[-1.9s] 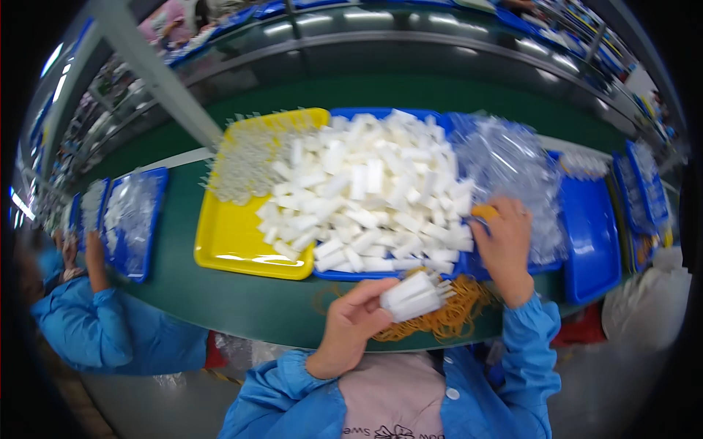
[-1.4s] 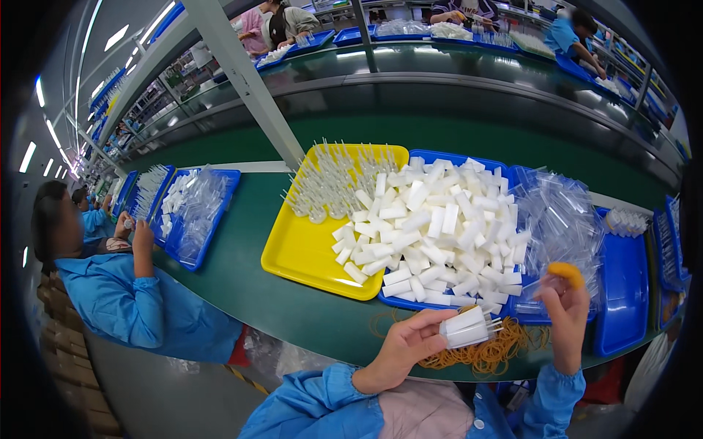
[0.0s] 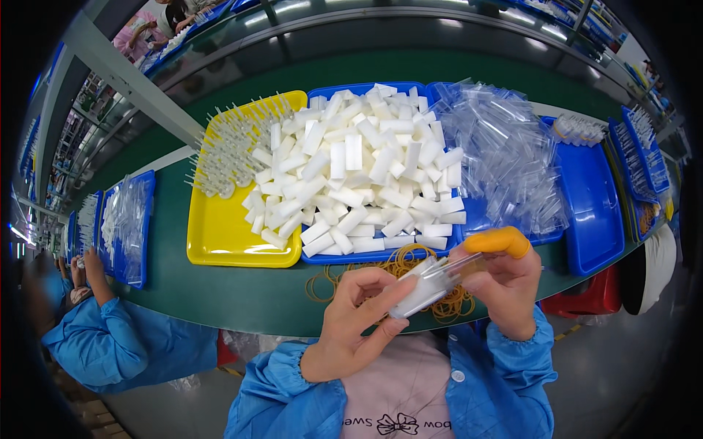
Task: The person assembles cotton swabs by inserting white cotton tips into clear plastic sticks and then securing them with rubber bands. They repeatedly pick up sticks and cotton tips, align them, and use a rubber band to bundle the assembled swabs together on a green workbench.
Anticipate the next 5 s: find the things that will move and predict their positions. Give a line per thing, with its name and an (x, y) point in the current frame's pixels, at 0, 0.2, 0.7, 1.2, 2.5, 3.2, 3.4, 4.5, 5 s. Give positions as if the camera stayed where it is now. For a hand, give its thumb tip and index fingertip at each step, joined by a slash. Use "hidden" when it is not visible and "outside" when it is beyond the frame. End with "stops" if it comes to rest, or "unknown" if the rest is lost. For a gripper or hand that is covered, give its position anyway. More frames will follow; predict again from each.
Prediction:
white foam bundle on a pronged holder: (418, 289) (421, 293) (422, 311) (418, 313) (340, 307) (359, 324) (364, 328) (342, 301) (315, 279)
clear plastic insert: (453, 267) (450, 277) (428, 276) (417, 306) hidden hidden hidden hidden hidden
yellow rubber band: hidden hidden hidden hidden (399, 254) (401, 308) (401, 320) hidden (314, 278)
left hand: (403, 321)/(412, 283) (406, 325)/(408, 275) (413, 298)/(439, 277) (403, 306)/(432, 285) (371, 326)/(361, 269) (415, 345)/(407, 316) (387, 349)/(388, 320) (373, 309)/(351, 258) (283, 257)/(324, 236)
right hand: (460, 283)/(466, 243) (459, 288)/(462, 251) (433, 338)/(435, 250) (414, 352)/(407, 278) (413, 245)/(415, 233) (381, 354)/(371, 348) (392, 385)/(375, 378) (449, 311)/(454, 275) (518, 305)/(534, 282)

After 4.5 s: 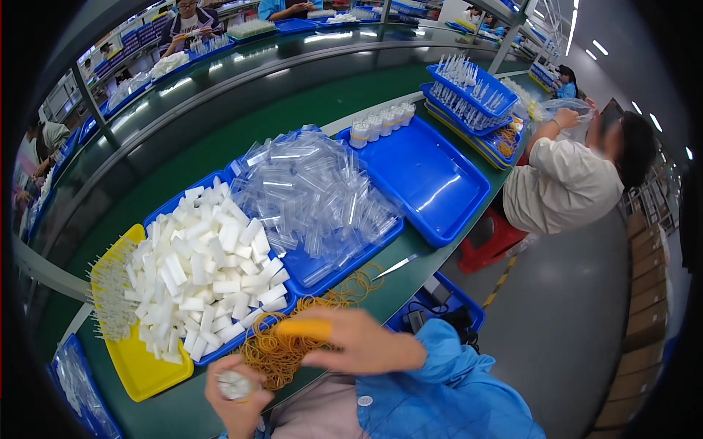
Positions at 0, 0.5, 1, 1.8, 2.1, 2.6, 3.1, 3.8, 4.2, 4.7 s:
white foam bundle on a pronged holder: (234, 385) (205, 378) (209, 378) (266, 373) (271, 373) (269, 374) (276, 371) stops
yellow rubber band: hidden (204, 378) (208, 377) (264, 383) (268, 382) (268, 382) (274, 378) stops
metal tweezers: (394, 267) (394, 267) (381, 275) (341, 296) (290, 324) (294, 337) (291, 332) (290, 330) (294, 330) (296, 343)
left hand: (259, 380)/(222, 350) (173, 372)/(193, 343) (181, 372)/(199, 342) (292, 386)/(269, 349) (297, 383)/(269, 348) (293, 377)/(263, 349) (299, 376)/(268, 346) stops
right hand: (308, 356)/(289, 328) (401, 303)/(402, 277) (427, 288)/(422, 283) (340, 296)/(325, 304) (284, 333)/(278, 338) (280, 351)/(280, 352) (282, 346)/(279, 349) (286, 339)/(281, 344) (289, 340)/(285, 345) (281, 354)/(281, 354)

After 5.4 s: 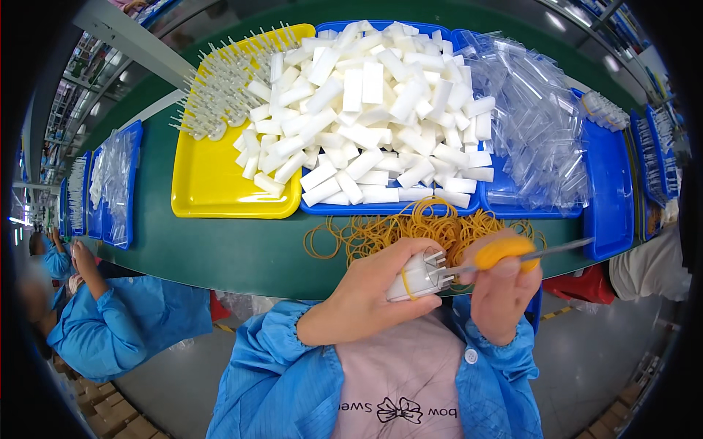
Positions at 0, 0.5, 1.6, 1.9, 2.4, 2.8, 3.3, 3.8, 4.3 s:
white foam bundle on a pronged holder: (415, 278) (409, 275) (407, 282) (410, 285) (407, 283) (411, 284) (409, 287) (412, 292) (413, 292)
yellow rubber band: (406, 283) (395, 280) (406, 289) (399, 292) (397, 289) (399, 291) (397, 296) (399, 301) (406, 300)
metal tweezers: (516, 258) (519, 238) (526, 239) (510, 235) (500, 248) (504, 239) (514, 246) (515, 247) (517, 238)
left hand: (432, 301)/(434, 246) (427, 312)/(440, 262) (405, 279)/(433, 244) (428, 313)/(435, 255) (423, 309)/(432, 256) (423, 312)/(436, 259) (419, 320)/(436, 266) (420, 327)/(439, 267) (415, 304)/(440, 261)
right hand: (498, 259)/(476, 255) (505, 243)/(479, 244) (510, 243)/(485, 240) (487, 244)/(463, 244) (454, 260)/(445, 260) (481, 247)/(458, 252) (491, 251)/(469, 255) (483, 259)/(462, 263) (501, 243)/(476, 247)

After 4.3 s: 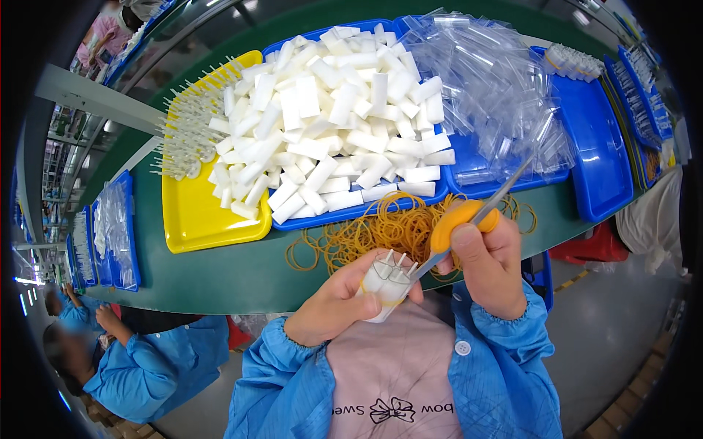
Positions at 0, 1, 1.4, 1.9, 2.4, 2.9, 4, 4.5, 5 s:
white foam bundle on a pronged holder: (384, 290) (383, 273) (368, 261) (354, 269) (380, 283) (393, 276) (401, 268) stops
yellow rubber band: (379, 299) (378, 281) (369, 263) (355, 273) (380, 281) (393, 274) (401, 268) stops
metal tweezers: (473, 222) (466, 231) (513, 212) (546, 197) stops
left hand: (384, 302)/(412, 255) (375, 280)/(394, 249) (344, 242)/(383, 219) (327, 261)/(376, 240) (356, 255)/(405, 248) (368, 262)/(419, 247) (387, 276)/(415, 229) (381, 270)/(412, 233) (376, 267)/(420, 237)
right hand: (459, 229)/(437, 236) (428, 250)/(420, 246) (550, 204)/(552, 194) (551, 219)/(554, 200) (390, 320)/(380, 255) (398, 306)/(399, 247) (397, 304)/(409, 233) stops

